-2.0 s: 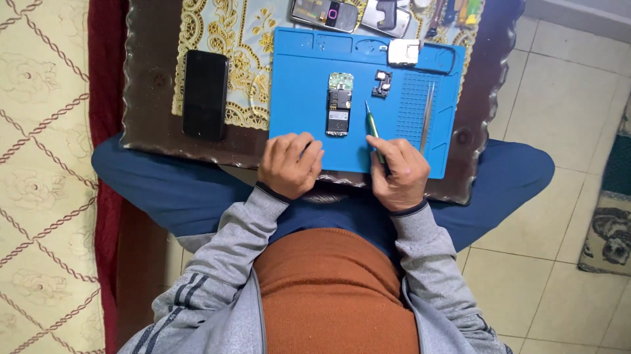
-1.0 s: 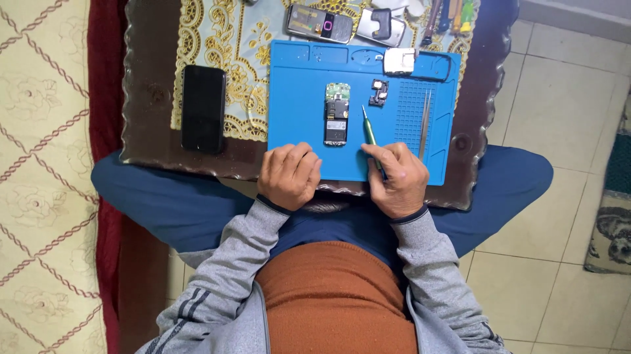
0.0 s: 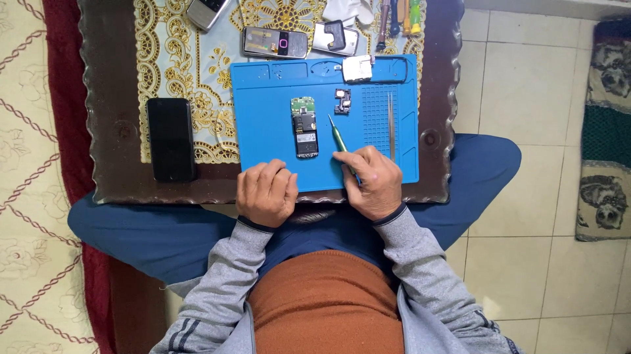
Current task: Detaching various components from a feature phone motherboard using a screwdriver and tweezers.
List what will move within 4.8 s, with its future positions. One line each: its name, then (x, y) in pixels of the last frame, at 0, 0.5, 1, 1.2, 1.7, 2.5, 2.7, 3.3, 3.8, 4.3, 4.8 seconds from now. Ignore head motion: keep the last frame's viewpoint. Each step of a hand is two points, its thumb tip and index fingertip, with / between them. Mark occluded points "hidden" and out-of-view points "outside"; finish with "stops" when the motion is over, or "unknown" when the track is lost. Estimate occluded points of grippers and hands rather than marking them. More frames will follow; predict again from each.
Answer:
green precision screwdriver: (341, 146) (342, 146) (341, 146) (341, 146) (343, 145) (345, 120) (336, 118) (336, 117) (329, 111) (327, 106) (323, 108)
left hand: (296, 173)/(287, 171) (295, 173)/(287, 171) (295, 174)/(285, 172) (294, 174)/(286, 173) (295, 173)/(288, 170) (305, 171)/(308, 156) (304, 170)/(309, 153) stops
right hand: (346, 165)/(336, 156) (345, 166)/(335, 156) (345, 166)/(335, 157) (345, 165)/(334, 157) (347, 165)/(336, 156) (345, 122)/(342, 112) (335, 116)/(333, 109) (335, 115)/(335, 110) (325, 105)/(331, 104) (324, 98)/(341, 100) (325, 108)/(326, 104)

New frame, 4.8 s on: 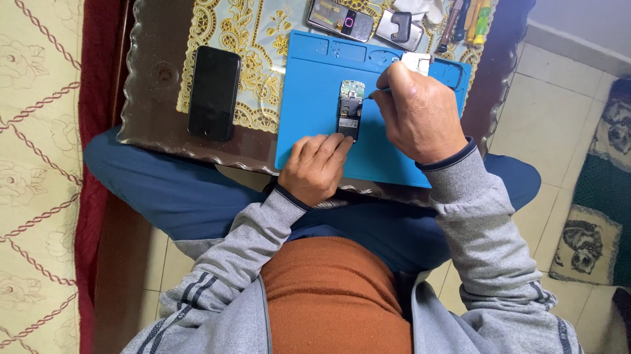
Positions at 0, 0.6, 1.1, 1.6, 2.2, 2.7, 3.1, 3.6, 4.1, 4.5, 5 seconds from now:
right hand: (381, 93)/(385, 88) (394, 92)/(381, 75) (388, 94)/(378, 66) (395, 91)/(379, 69) (395, 95)/(381, 66) (399, 95)/(385, 67) (397, 97)/(384, 70) (398, 93)/(377, 64) (392, 89)/(377, 61) (398, 94)/(373, 61) (396, 99)/(376, 62)

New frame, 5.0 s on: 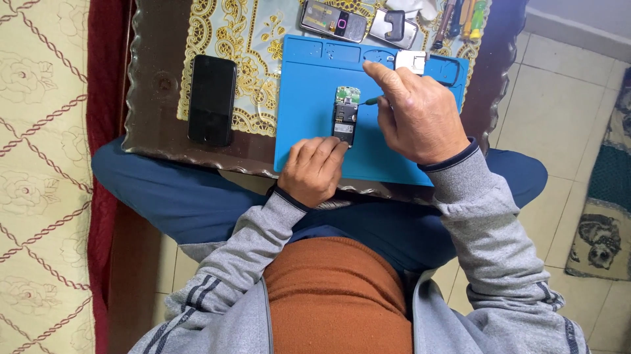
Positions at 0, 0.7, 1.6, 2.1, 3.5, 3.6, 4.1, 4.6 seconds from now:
green precision screwdriver: (376, 100) (375, 102) (374, 101) (373, 99) (378, 144) stops
metal tweezers: hidden hidden hidden hidden (427, 124) (427, 124) (432, 131) (392, 129)
right hand: (392, 98)/(368, 61) (393, 99)/(370, 64) (384, 89)/(365, 68) (388, 94)/(359, 60) (380, 156)/(384, 150) (381, 154)/(390, 148) (430, 135)/(436, 135) (394, 132)/(384, 116)

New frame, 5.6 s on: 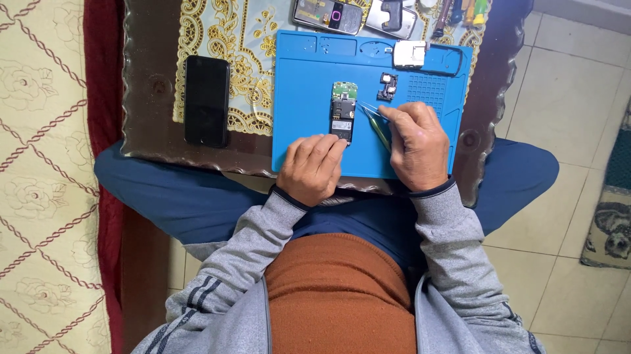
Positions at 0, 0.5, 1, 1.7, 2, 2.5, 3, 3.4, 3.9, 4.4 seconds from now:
metal tweezers: (386, 118) (386, 118) (386, 118) (387, 118) (386, 118) (386, 118) (403, 68) (397, 64) (451, 116) (452, 119)
right hand: (396, 121)/(381, 111) (395, 121)/(379, 112) (395, 119)/(378, 111) (395, 120)/(379, 112) (392, 120)/(377, 111) (393, 119)/(377, 111) (421, 76)/(405, 63) (417, 68)/(401, 57) (444, 127)/(449, 107) (428, 132)/(429, 116)

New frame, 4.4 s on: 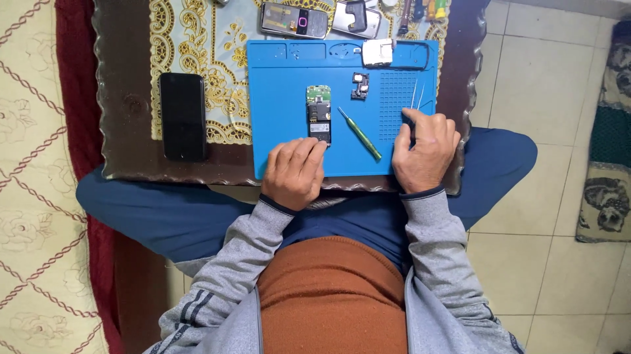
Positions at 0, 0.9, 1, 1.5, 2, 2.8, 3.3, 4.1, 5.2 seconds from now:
green precision screwdriver: (361, 136) (357, 138) (358, 138) (383, 139) (379, 136) (322, 107) (321, 107) (318, 109) (309, 106)
metal tweezers: (415, 111) (399, 114) stops
right hand: (405, 126)/(404, 110) (362, 144)/(374, 143) (362, 143)/(375, 145) (383, 139)/(391, 135) (379, 136)/(383, 132) (322, 105)/(325, 99) (320, 105)/(324, 100) (317, 107)/(323, 102) (320, 93)/(316, 91)

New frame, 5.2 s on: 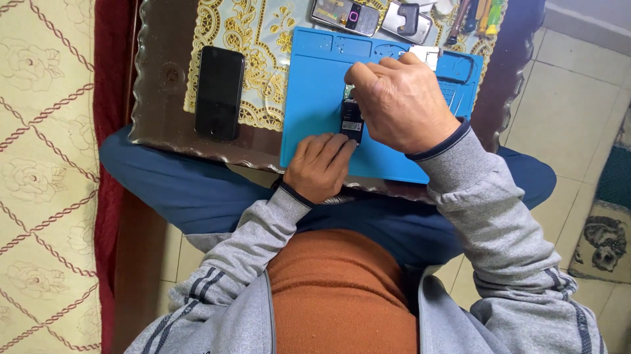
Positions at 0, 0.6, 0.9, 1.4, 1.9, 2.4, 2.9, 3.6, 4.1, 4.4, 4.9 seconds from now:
right hand: (360, 85)/(358, 82) (354, 81)/(349, 68) (353, 89)/(343, 62) (355, 78)/(342, 54) (368, 83)/(342, 48) (360, 87)/(344, 47) (372, 84)/(345, 52) (374, 85)/(347, 51) stops

